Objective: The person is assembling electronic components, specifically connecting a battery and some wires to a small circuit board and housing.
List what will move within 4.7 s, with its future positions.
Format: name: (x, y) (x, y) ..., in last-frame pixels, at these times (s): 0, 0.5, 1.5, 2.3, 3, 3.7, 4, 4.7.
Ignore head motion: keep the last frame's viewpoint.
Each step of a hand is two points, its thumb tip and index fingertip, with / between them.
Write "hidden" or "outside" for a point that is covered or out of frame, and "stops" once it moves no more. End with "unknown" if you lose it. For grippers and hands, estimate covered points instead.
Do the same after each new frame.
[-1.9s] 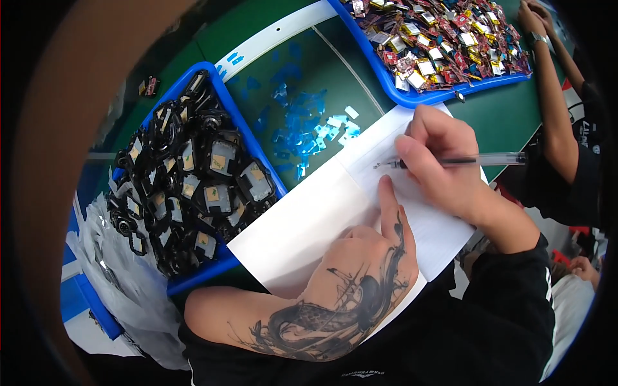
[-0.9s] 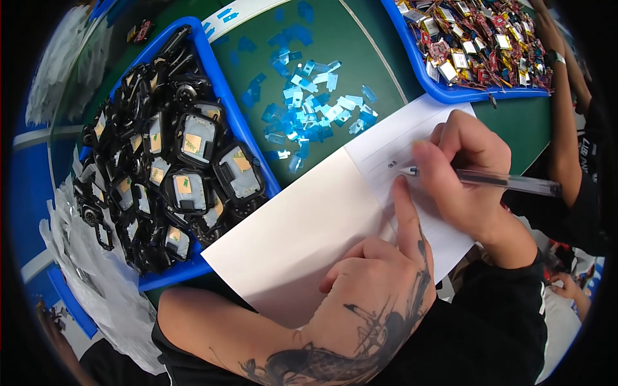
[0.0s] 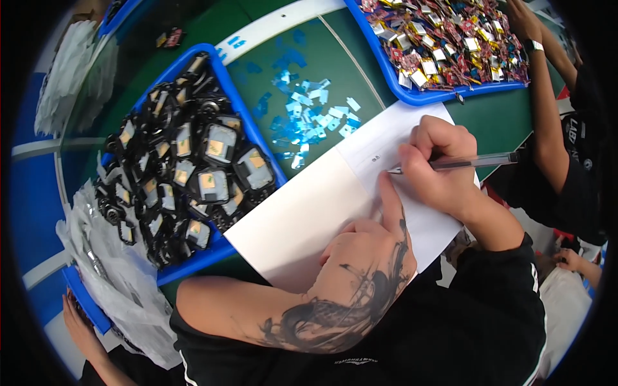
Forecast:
clear ballpoint pen: (454, 163) (447, 162) (516, 151) (540, 145) (448, 158) (457, 162) (478, 131) (478, 131)
left hand: (360, 243)/(376, 206) (359, 240)/(375, 204) (364, 249)/(374, 206) (366, 274)/(369, 207) (363, 245)/(370, 214) (365, 242)/(378, 206) (365, 242)/(378, 207) (360, 248)/(376, 211)
right hand: (394, 153)/(425, 163) (389, 143)/(419, 159) (488, 103)/(492, 117) (525, 114)/(521, 136) (398, 146)/(415, 153) (404, 140)/(426, 156) (454, 93)/(460, 122) (518, 153)/(511, 164)

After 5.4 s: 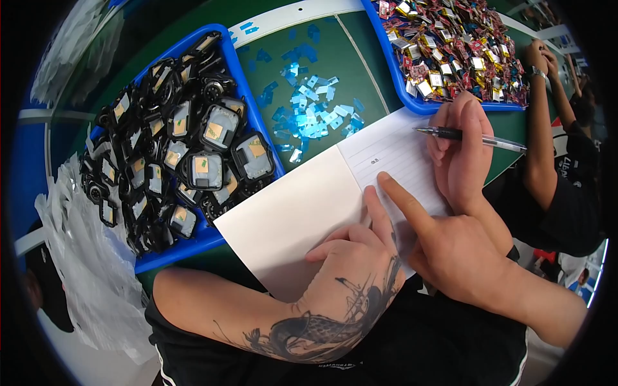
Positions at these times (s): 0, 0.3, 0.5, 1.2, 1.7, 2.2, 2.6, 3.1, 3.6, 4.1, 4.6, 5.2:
clear ballpoint pen: (473, 138) (478, 136) (466, 177) (453, 182) (451, 183) (451, 182) (450, 182) (447, 182) (447, 186) (446, 186) (454, 177) (449, 180)
left hand: (352, 249)/(366, 215) (355, 250)/(366, 215) (360, 244)/(368, 213) (372, 248)/(368, 222) (362, 248)/(365, 228) (364, 249)/(367, 223) (364, 245)/(367, 224) (373, 248)/(367, 223) (366, 247)/(363, 226) (368, 245)/(363, 226) (359, 244)/(365, 224) (367, 245)/(361, 227)
right hand: (467, 114)/(457, 110) (464, 97)/(453, 113) (424, 151)/(434, 144) (401, 157)/(429, 174) (398, 158)/(426, 174) (400, 157)/(428, 173) (398, 157)/(428, 175) (395, 156)/(425, 174) (394, 159)/(425, 175) (394, 160)/(425, 176) (404, 153)/(431, 172) (397, 154)/(427, 172)

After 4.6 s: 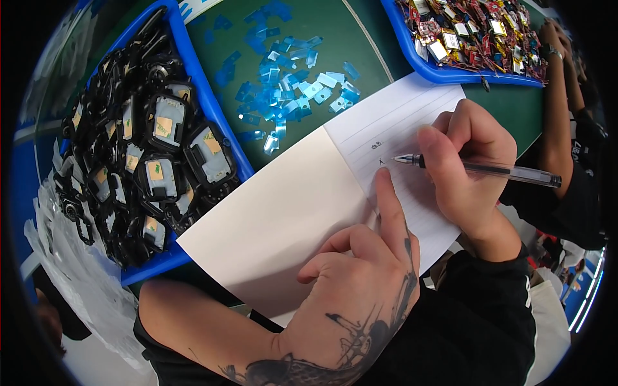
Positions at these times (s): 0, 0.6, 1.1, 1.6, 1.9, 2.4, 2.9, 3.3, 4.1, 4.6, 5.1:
clear ballpoint pen: (478, 168) (471, 171) (471, 169) (478, 169) (476, 165) (477, 167) (475, 164) (475, 166) (476, 168) (486, 161) (496, 153)
left hand: (359, 247)/(365, 223) (369, 247)/(361, 226) (368, 249)/(361, 226) (366, 248)/(358, 228) (367, 250)/(358, 230) (370, 245)/(358, 227) (369, 240)/(359, 222) (367, 247)/(360, 224) (368, 249)/(355, 234) (369, 246)/(358, 228) (360, 248)/(354, 227)

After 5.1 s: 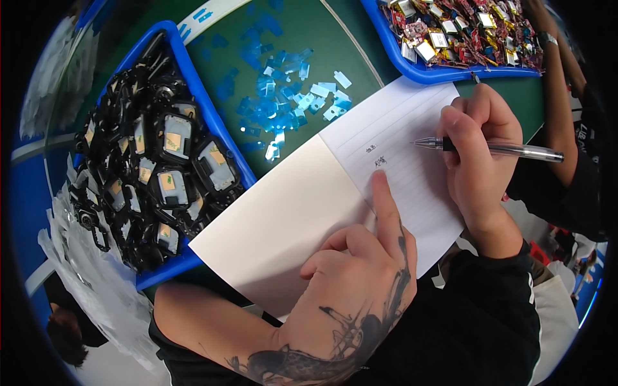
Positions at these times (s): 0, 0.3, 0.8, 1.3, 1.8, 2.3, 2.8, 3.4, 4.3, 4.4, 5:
clear ballpoint pen: (490, 148) (523, 146) (499, 219) (522, 265) (554, 214) (565, 164) (599, 195) hidden hidden hidden hidden
white lined notebook: (352, 200) (352, 200) (370, 202) (442, 211) (488, 99) (455, 62) (440, 59) hidden hidden hidden hidden
black plastic housing: hidden hidden hidden hidden hidden hidden hidden hidden (167, 116) (158, 116) (234, 122)
left hand: (362, 250)/(355, 230) (347, 281)/(352, 242) (302, 307)/(264, 285) (334, 337)/(315, 325) (487, 218)/(484, 148) (408, 56)/(390, 30) (423, 67)/(406, 38) (472, 263)/(461, 131) unknown
right hand: (442, 114)/(471, 141) (525, 113)/(492, 109) (483, 187)/(494, 180) (515, 232)/(520, 238) (547, 173)/(551, 186) (556, 147)/(547, 131) (509, 229)/(475, 257) (467, 214)/(471, 206) (181, 104)/(171, 89) (173, 101)/(168, 86) (467, 23)/(462, 10)

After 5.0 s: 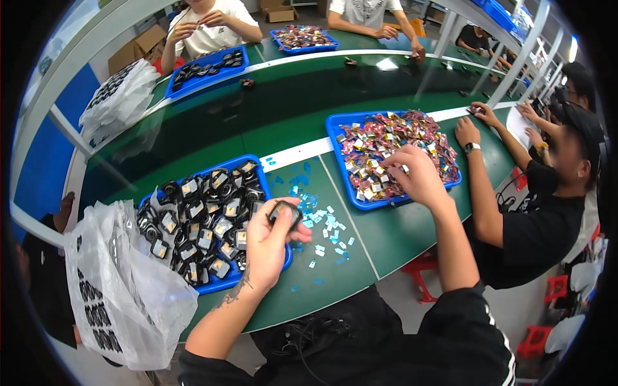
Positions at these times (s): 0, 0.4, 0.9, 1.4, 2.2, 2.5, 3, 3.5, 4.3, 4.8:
black plastic housing: (284, 215) (283, 234) (275, 234) (273, 239) (272, 239) (266, 238) (280, 244) (263, 225) (295, 213) (304, 212)
circuit board with wired battery: hidden (381, 163) (313, 265) (297, 264) (310, 248) (313, 244) (303, 255) (324, 239) (296, 246) (305, 237)
left hand: (287, 211)/(293, 204) (289, 234)/(287, 213) (293, 244)/(292, 228) (289, 250)/(291, 243) (287, 247)/(286, 243) (287, 234)/(289, 235) (294, 243)/(296, 246) (259, 220)/(256, 205) (287, 220)/(289, 203) (296, 228)/(298, 208)
right hand: (385, 173)/(382, 167) (380, 167)/(379, 162) (325, 245)/(326, 234) (295, 246)/(300, 239) (297, 242)/(302, 235) (330, 231)/(321, 222) (301, 237)/(289, 225) (317, 217)/(317, 212) (305, 229)/(303, 220) (308, 222)/(309, 217)

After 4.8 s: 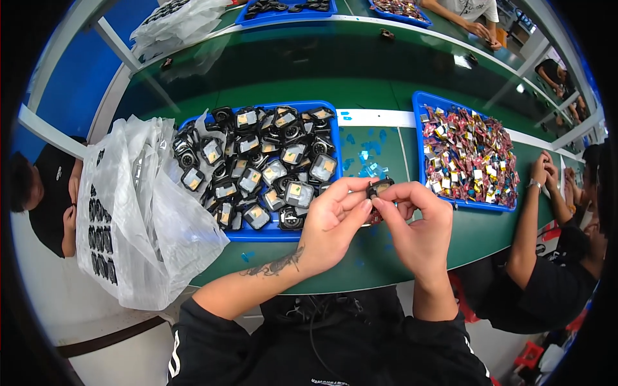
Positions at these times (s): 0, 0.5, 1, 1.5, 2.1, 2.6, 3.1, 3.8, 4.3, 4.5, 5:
black plastic housing: (380, 189) (381, 190) (380, 195) (378, 190) (379, 196) (363, 215) (376, 209) (384, 203) (383, 205) (374, 200) (333, 69)
circuit board with wired battery: (373, 218) (375, 220) (374, 230) (373, 225) (379, 231) (385, 210) (393, 211) (400, 203) (389, 207) (383, 201) (343, 73)
left hand: (367, 204)/(374, 181) (367, 207)/(374, 184) (365, 212)/(371, 188) (361, 200)/(364, 176) (366, 215)/(390, 208) (373, 227)/(378, 219) (375, 231)/(381, 217) (378, 222)/(388, 189) (376, 221)/(375, 177) (371, 213)/(369, 178) (342, 78)/(337, 66)
right hand: (381, 202)/(386, 198) (382, 204)/(387, 200) (381, 205)/(396, 204) (384, 209)/(404, 185) (389, 223)/(391, 213) (394, 224)/(396, 219) (390, 223)/(402, 209) (393, 213)/(416, 205) (385, 215)/(412, 192) (385, 220)/(412, 193) (378, 315)/(383, 309)

